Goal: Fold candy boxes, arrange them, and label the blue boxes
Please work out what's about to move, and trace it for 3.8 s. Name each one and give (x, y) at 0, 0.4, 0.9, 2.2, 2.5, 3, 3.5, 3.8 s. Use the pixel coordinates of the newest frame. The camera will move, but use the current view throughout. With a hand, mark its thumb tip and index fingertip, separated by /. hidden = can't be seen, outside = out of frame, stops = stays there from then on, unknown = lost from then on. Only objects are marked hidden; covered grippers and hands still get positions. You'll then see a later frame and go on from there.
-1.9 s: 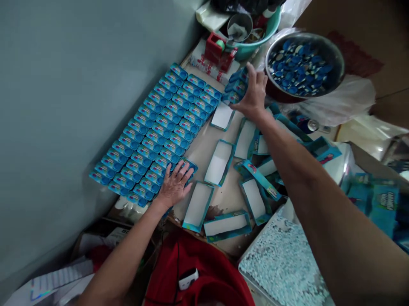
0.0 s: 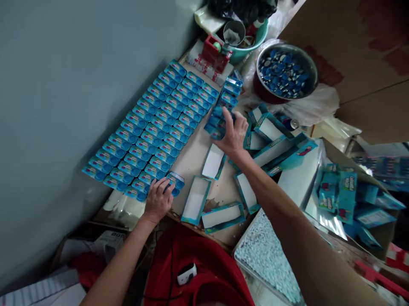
bunch of blue candy packs: (219, 124) (225, 112) (229, 114) stops
bunch of blue candy packs: hidden hidden hidden (211, 164) (223, 152) (223, 149) (229, 149) (229, 149)
left hand: (169, 193)/(176, 185) (169, 193)/(176, 185) (168, 198)/(171, 189) (161, 208)/(157, 212) (174, 214)/(172, 212) (152, 222)/(155, 204) (133, 208)/(131, 199) (138, 198)/(149, 188)
right hand: (213, 137)/(221, 111) (217, 121)/(221, 102) (214, 123)/(223, 96) (209, 176)/(218, 154) (220, 161)/(222, 142) (219, 156)/(225, 133) (158, 224)/(164, 203) (157, 218)/(164, 197)

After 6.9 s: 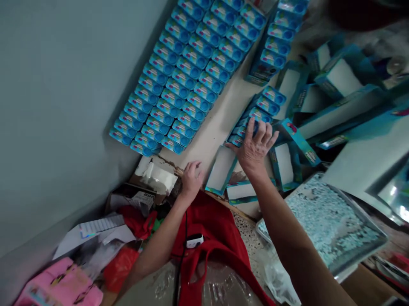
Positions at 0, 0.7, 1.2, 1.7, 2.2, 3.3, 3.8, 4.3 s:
bunch of blue candy packs: (178, 138) (176, 144) (206, 169) (226, 159) stops
bunch of blue candy packs: (193, 110) (193, 110) (193, 110) (193, 110) (193, 110) (216, 188) (217, 179) (214, 183)
teal cardboard display tray: (221, 170) (221, 170) (221, 170) (217, 178) (216, 176) (217, 180) (219, 173) (218, 172)
left hand: (202, 168)/(201, 163) (172, 144)/(176, 139) (200, 184)/(194, 175) (209, 169)/(211, 158) (197, 172)/(197, 159) (198, 207)/(206, 188) (209, 184)/(209, 171) (216, 195)/(201, 174)
right hand: (238, 137)/(252, 118) (173, 153)/(179, 130) (200, 179)/(209, 156) (224, 170)/(230, 148) (180, 131)/(195, 101) (207, 200)/(206, 189) (208, 188)/(209, 171) (263, 156)/(260, 152)

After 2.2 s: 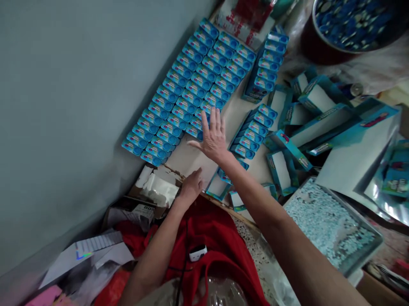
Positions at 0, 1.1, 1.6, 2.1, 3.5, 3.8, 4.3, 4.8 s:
bunch of blue candy packs: (199, 125) (222, 193) (223, 185) (221, 188) stops
bunch of blue candy packs: (217, 94) (217, 94) (217, 94) (217, 94) (303, 175) (267, 193) (255, 176) (261, 180)
teal cardboard display tray: (246, 199) (246, 199) (246, 199) (246, 199) hidden (251, 179) (246, 187) (245, 192)
left hand: (203, 179)/(202, 167) (206, 213)/(213, 194) (215, 190)/(215, 178) (223, 201)/(207, 181) unknown
right hand: (190, 140)/(203, 114) (215, 206)/(214, 194) (215, 194)/(216, 177) (266, 160)/(262, 158) (285, 187)/(339, 162) (262, 204)/(282, 183) (251, 186)/(253, 167) (224, 87)/(239, 61)

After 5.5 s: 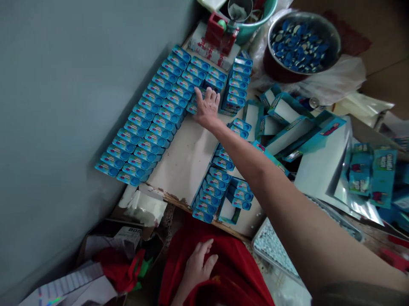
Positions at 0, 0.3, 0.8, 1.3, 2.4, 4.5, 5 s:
bunch of blue candy packs: (215, 183) (215, 183) (215, 183) (215, 183) (215, 183) (233, 193) (237, 187)
bunch of blue candy packs: (206, 207) (206, 207) (206, 207) (206, 207) (206, 207) (232, 219) (230, 218)
bunch of blue candy packs: (242, 195) (242, 195) (242, 195) (242, 195) (271, 204) (271, 192) (271, 192)
bunch of blue candy packs: (200, 104) (210, 102) (238, 227) (242, 215) (281, 234) (266, 217) (266, 217)
teal cardboard display tray: (226, 151) (226, 151) (226, 151) (226, 151) (226, 151) (226, 151) (224, 143)
teal cardboard display tray: (208, 196) (208, 196) (208, 196) (208, 196) (208, 196) (226, 206) (222, 206)
teal cardboard display tray: (231, 207) (231, 207) (240, 207) (238, 202) (271, 220) (264, 204) (264, 204)
left hand: (213, 254)/(213, 240) (218, 257)/(216, 245) (231, 238)/(228, 225) (238, 223)/(232, 206) (272, 205)/(256, 187) (225, 174)/(208, 157) (220, 165)/(206, 145)
right hand: (193, 108)/(197, 86) (205, 114)/(214, 80) (236, 243)/(230, 226) (236, 224)/(234, 206) unknown

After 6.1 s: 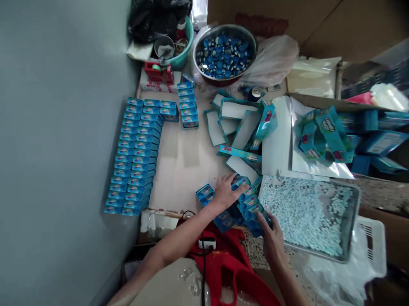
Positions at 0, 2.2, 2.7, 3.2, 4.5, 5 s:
bunch of blue candy packs: (186, 92) (194, 154) (222, 227) (233, 225) stops
bunch of blue candy packs: (189, 112) (173, 162) (194, 200) (214, 198) (214, 203) (214, 203)
teal cardboard display tray: (190, 121) (184, 165) (207, 209) (221, 211) (214, 218) (214, 218)
teal cardboard display tray: (215, 128) (215, 128) (215, 128) (215, 128) (177, 173) (177, 171)
teal cardboard display tray: (240, 154) (240, 154) (240, 154) (240, 154) (240, 154) (217, 136)
left hand: (249, 186)/(241, 176) (179, 157)/(172, 158) (200, 207)/(190, 179) (218, 197)/(211, 171) (172, 181)/(170, 184) (178, 187)/(175, 182)

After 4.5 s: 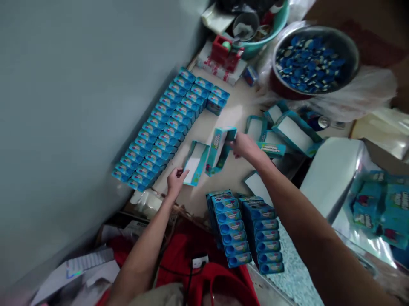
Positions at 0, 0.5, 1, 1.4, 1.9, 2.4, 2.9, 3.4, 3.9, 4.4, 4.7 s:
bunch of blue candy packs: (140, 178) (140, 178) (140, 178) (140, 178) (140, 178) (140, 178) (134, 182) (195, 181) (242, 125) (227, 136) (225, 138)
teal cardboard display tray: (196, 163) (197, 162) (183, 168) (183, 171) (183, 171) (183, 171) (183, 171) (182, 166) stops
teal cardboard display tray: (220, 150) (216, 149) (216, 149) (211, 154) (205, 148) stops
teal cardboard display tray: (270, 150) (258, 147) (243, 136) (236, 137) (236, 137) (236, 137) (236, 137) (236, 137) (234, 139) (227, 149) (227, 149)
teal cardboard display tray: (259, 187) (259, 187) (259, 187) (254, 175) (233, 184) (230, 182) stops
left hand: (189, 169)/(184, 171) (192, 179)/(191, 172) (191, 184)/(187, 180) (202, 172)/(206, 175) (188, 181)/(194, 177) (143, 183)/(147, 176) (126, 184)/(130, 177) (182, 194)/(184, 188) (224, 154)/(226, 157) (191, 164)/(197, 158) (154, 163)/(160, 156)
right hand: (232, 144)/(231, 146) (233, 150)/(237, 140) (256, 129)/(264, 119) (248, 184)/(249, 184) (222, 189)/(217, 189) (138, 198)/(143, 177) (136, 184)/(133, 167) (195, 188)/(200, 153) (237, 136)/(241, 109) (212, 141)/(220, 121) (157, 179)/(162, 157)

